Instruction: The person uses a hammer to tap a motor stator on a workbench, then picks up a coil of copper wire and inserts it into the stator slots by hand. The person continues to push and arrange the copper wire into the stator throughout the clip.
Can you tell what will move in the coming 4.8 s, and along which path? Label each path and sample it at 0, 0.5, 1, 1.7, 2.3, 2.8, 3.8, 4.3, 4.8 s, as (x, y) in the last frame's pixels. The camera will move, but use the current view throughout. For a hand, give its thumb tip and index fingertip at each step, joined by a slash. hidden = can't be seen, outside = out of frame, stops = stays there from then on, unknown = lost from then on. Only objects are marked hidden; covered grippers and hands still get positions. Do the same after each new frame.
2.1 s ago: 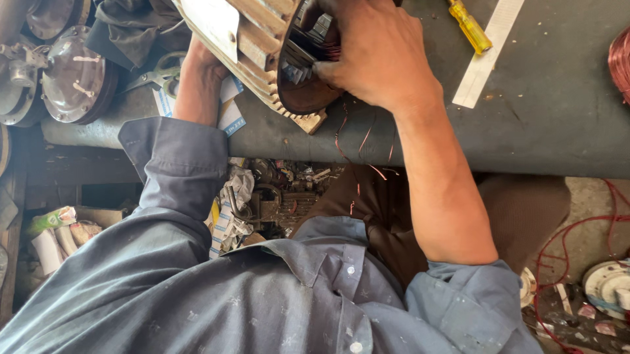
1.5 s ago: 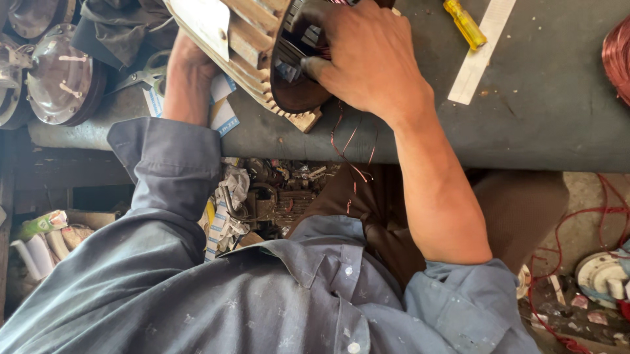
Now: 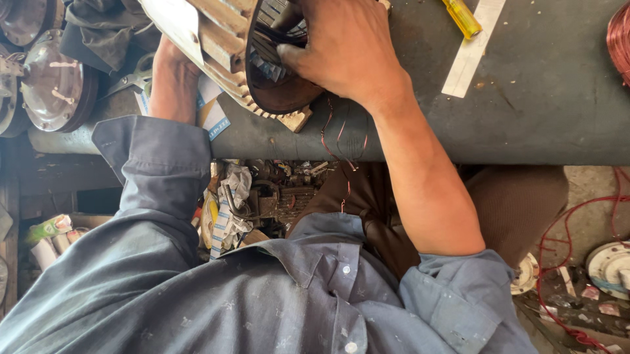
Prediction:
ribbed metal motor stator: (232, 41) (239, 39) (247, 43) (247, 42) (247, 40) (246, 39) (248, 41) (238, 39) (236, 40)
copper wire coil with loose ends: (274, 39) (287, 39) (301, 49) (299, 45) (296, 44) (295, 41) (296, 45) (283, 37) (289, 37)
left hand: (197, 22)/(203, 4) (205, 22)/(211, 4) (208, 28)/(213, 12) (202, 23)/(212, 8) (203, 16)/outside (204, 11)/outside (200, 8)/outside (192, 8)/outside (194, 7)/outside
right hand: (290, 51)/(291, 20) (297, 50)/(289, 1) (311, 59)/outside (300, 56)/outside (303, 49)/outside (297, 47)/(307, 6) (300, 54)/(297, 15) (294, 49)/(293, 21) (292, 48)/(290, 7)

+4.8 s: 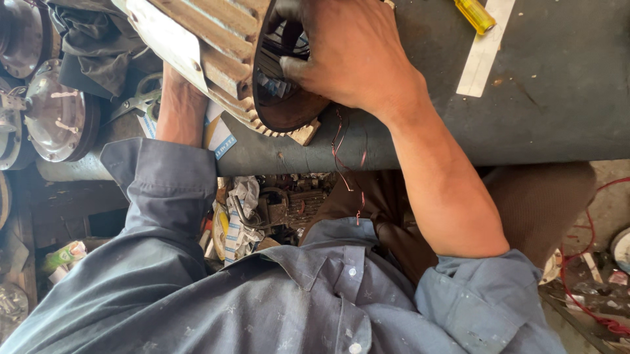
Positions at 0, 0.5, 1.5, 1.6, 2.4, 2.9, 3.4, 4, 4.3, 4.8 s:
ribbed metal motor stator: (235, 54) (235, 54) (235, 47) (236, 47) (241, 43) (249, 30) (244, 29) (242, 38) (247, 39) (253, 41)
copper wire coil with loose ends: (291, 48) (288, 46) (286, 48) (285, 47) (279, 42) hidden hidden outside outside (319, 2)
left hand: (189, 23)/outside (184, 20)/outside (187, 12)/outside (189, 11)/outside (198, 7)/outside (201, 7)/outside (207, 27)/outside (206, 23)/outside (207, 24)/outside (210, 26)/(217, 4)
right hand: (295, 60)/(290, 18) (298, 56)/(290, 12) (289, 57)/(296, 14) (291, 57)/(300, 16) (312, 48)/(320, 44) (292, 40)/(290, 29) (287, 44)/(290, 29) (290, 60)/(295, 30) (304, 77)/(287, 29) (300, 65)/(290, 30)

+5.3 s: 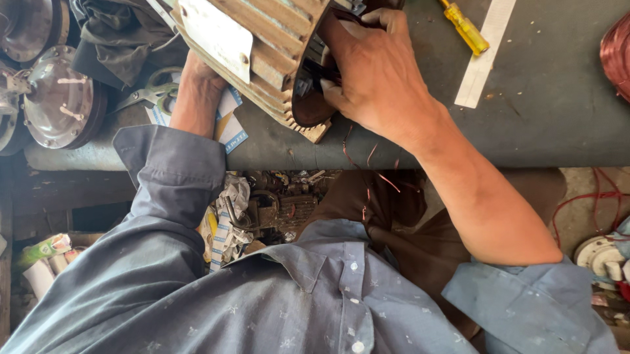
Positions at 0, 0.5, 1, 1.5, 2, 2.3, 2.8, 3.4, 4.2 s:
ribbed metal motor stator: (271, 47) (271, 48) (273, 46) (273, 46) (273, 48) (272, 48) (268, 50) (259, 56) (251, 57)
copper wire coil with loose ends: (345, 20) (345, 22) (329, 68) (334, 67) (332, 73) (331, 75) (348, 20) (339, 25) (341, 24)
left hand: (224, 25)/(236, 12) (224, 26)/(237, 15) (225, 22)/(239, 10) (225, 23)/(238, 12) (224, 25)/(238, 14) (222, 22)/(235, 11) (217, 23)/(231, 10) (203, 23)/(218, 7) (200, 33)/(214, 11)
right hand: (328, 83)/(324, 22) (324, 83)/(318, 27) (324, 87)/(317, 28) (324, 78)/(318, 26) (326, 88)/(323, 38) (325, 84)/(322, 26) (327, 81)/(325, 43) (320, 80)/(304, 56) (317, 58)/(296, 36)

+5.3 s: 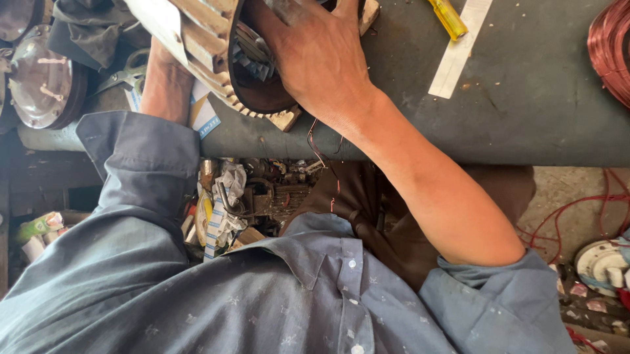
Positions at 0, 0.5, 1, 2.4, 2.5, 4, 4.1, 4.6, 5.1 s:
ribbed metal motor stator: (219, 39) (219, 42) (216, 40) (244, 45) (243, 44) (222, 43) (220, 43) (220, 36) (217, 35)
copper wire coil with loose ends: hidden hidden hidden (288, 50) (285, 48) (262, 34) (268, 41) (264, 31) (266, 33)
left hand: (180, 15)/outside (169, 9)/outside (180, 9)/outside (204, 23)/(209, 6) (203, 24)/(208, 5) (186, 19)/outside (186, 19)/outside (183, 11)/outside (185, 14)/outside
right hand: (284, 31)/(257, 7) (283, 29)/(257, 10) (285, 27)/outside (287, 58)/(278, 14) (282, 55)/(275, 18) (284, 51)/(261, 10) (291, 62)/(262, 12) (285, 52)/outside (288, 58)/(261, 10)

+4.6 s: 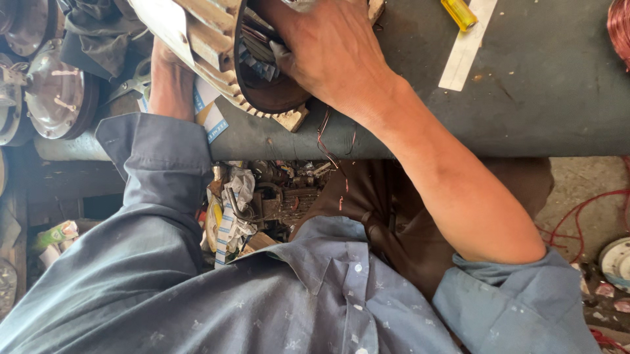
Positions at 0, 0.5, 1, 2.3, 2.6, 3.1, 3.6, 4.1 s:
ribbed metal motor stator: (223, 40) (220, 39) (223, 40) (237, 30) (235, 31) (246, 35) (253, 34) (250, 39)
copper wire coil with loose ends: (268, 31) (269, 34) (261, 34) outside outside (310, 39) (311, 23) (302, 44)
left hand: (186, 18)/outside (189, 21)/outside (190, 20)/outside (197, 12)/outside (196, 12)/outside (200, 14)/(210, 1) stops
right hand: (289, 52)/outside (292, 58)/(264, 11) (278, 58)/(271, 21) (291, 42)/(269, 25) (284, 45)/(271, 20) (304, 71)/(287, 15) (301, 65)/(287, 17) (296, 62)/(280, 14)

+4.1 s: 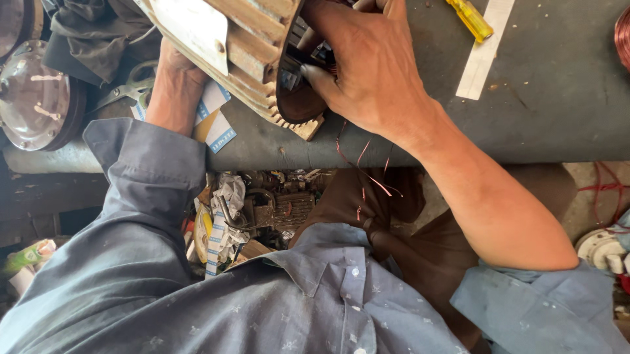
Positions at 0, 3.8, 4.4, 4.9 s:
ribbed metal motor stator: (259, 45) (252, 43) (254, 39) (264, 18)
copper wire coil with loose ends: (327, 54) (311, 15) (327, 7) (337, 6)
right hand: (318, 72)/(308, 24) (311, 70)/(296, 20) (310, 76)/(303, 25) (309, 67)/(311, 11)

